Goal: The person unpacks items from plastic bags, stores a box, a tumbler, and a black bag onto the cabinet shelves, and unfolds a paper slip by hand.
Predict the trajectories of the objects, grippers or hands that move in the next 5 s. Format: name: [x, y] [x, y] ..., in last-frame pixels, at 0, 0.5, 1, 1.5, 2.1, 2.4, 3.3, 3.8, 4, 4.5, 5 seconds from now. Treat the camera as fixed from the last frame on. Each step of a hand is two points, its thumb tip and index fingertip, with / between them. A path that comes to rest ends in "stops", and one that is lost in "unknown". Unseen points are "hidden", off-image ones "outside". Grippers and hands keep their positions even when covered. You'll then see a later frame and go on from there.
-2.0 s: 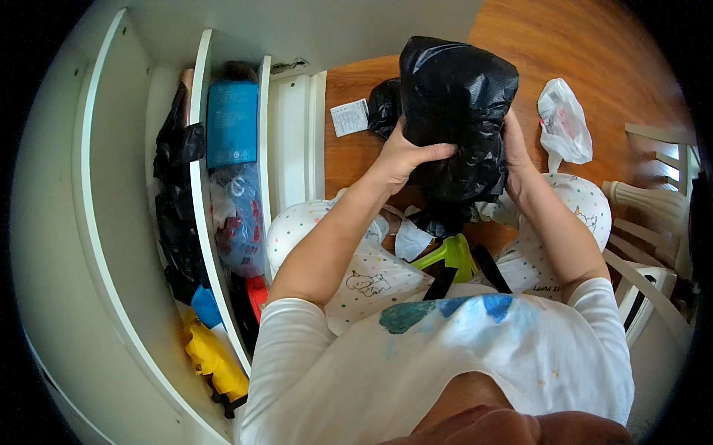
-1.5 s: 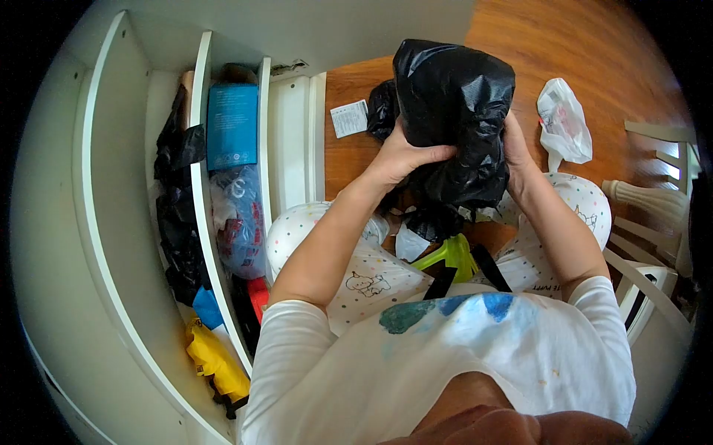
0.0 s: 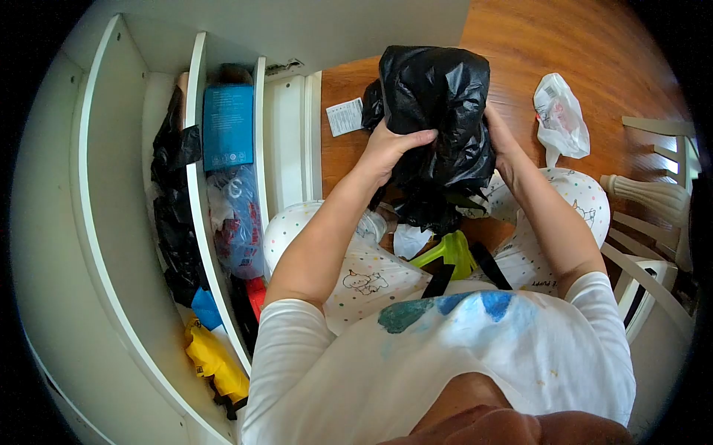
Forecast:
black plastic bag: [437, 122] [436, 130] [435, 136] [434, 141] [433, 143] [433, 142] [433, 143] [433, 144] [433, 145] [433, 146] [432, 154]
left hand: [433, 137]/[424, 114] [434, 137]/[425, 119] [432, 137]/[419, 117] [433, 140]/[419, 120] [432, 142]/[418, 122] [432, 142]/[418, 122] [432, 142]/[417, 124] [434, 143]/[418, 127] [434, 145]/[417, 128] [433, 148]/[414, 131] [430, 167]/[406, 154]
right hand: [475, 94]/[450, 102] [468, 96]/[447, 104] [463, 103]/[446, 112] [463, 109]/[447, 122] [465, 110]/[451, 124] [466, 109]/[451, 125] [466, 110]/[451, 125] [466, 111]/[453, 125] [466, 111]/[453, 127] [463, 117]/[453, 127] [461, 124]/[465, 129]

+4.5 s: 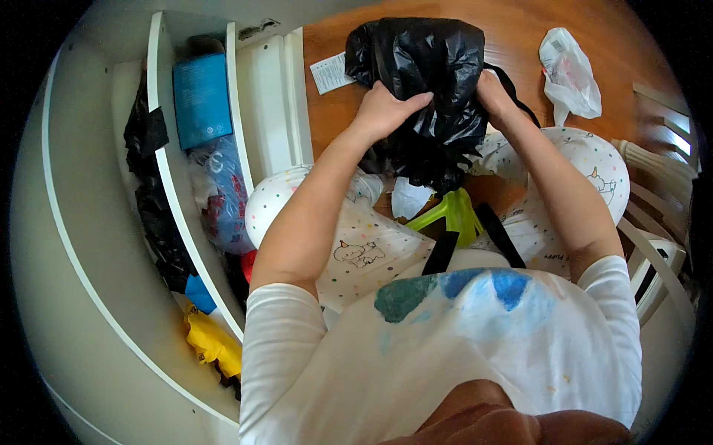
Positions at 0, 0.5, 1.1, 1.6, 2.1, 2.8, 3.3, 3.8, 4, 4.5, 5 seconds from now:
black plastic bag: [429, 98] [429, 107] [431, 90] [446, 78] [451, 77] [411, 72] [439, 73] [418, 68] [432, 59] [475, 38] [475, 35]
left hand: [430, 100]/[407, 82] [427, 121]/[399, 108] [401, 68]/[376, 54] [381, 47]/[404, 42] [387, 72]/[395, 50] [396, 60]/[369, 41] [412, 67]/[417, 53] [381, 46]/[381, 35] [372, 36]/[395, 32] [457, 150]/[453, 117] [436, 134]/[429, 112]
right hand: [464, 65]/[451, 76] [461, 73]/[465, 79] [458, 49]/[458, 65] [493, 45]/[480, 43] [487, 32]/[456, 41] [436, 71]/[433, 65] [491, 25]/[469, 27] [465, 40]/[441, 46] [488, 29]/[467, 31] [539, 17]/[522, 6] [532, 9]/[518, 6]

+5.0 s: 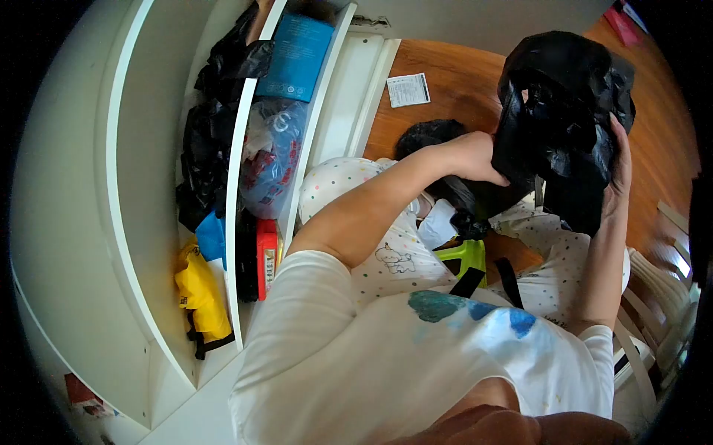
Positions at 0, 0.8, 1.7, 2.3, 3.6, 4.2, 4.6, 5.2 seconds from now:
black plastic bag: [561, 122] [562, 122] [543, 128] [520, 141] [515, 208] [510, 190] [513, 190] [501, 195]
left hand: [500, 185]/[499, 165] [482, 172]/[478, 158] [488, 186]/[484, 173] [491, 177]/[490, 163] [517, 129]/[516, 148] [519, 144]/[519, 123] [520, 131]/[517, 116] [520, 181]/[510, 156]
right hand: [610, 121]/[601, 113] [607, 114]/[597, 113] [576, 112]/[573, 116] [559, 118]/[555, 109] [538, 185]/[536, 174] [559, 123]/[552, 117] [548, 119]/[541, 116] [529, 128]/[516, 125]

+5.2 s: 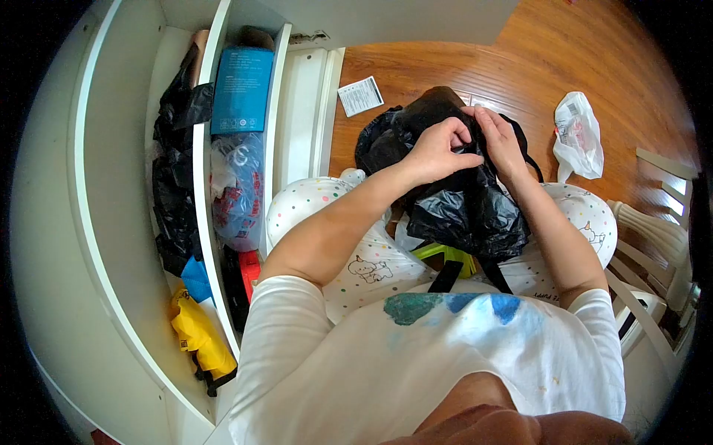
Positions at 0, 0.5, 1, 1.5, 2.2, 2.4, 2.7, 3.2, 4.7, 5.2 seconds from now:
left hand: [478, 165]/[464, 143] [460, 184]/[454, 165] [446, 193]/[442, 173] [442, 192]/[440, 173] [444, 192]/[441, 171] stops
right hand: [478, 110]/[465, 110] [458, 131]/[457, 130] [454, 150]/[457, 146] stops

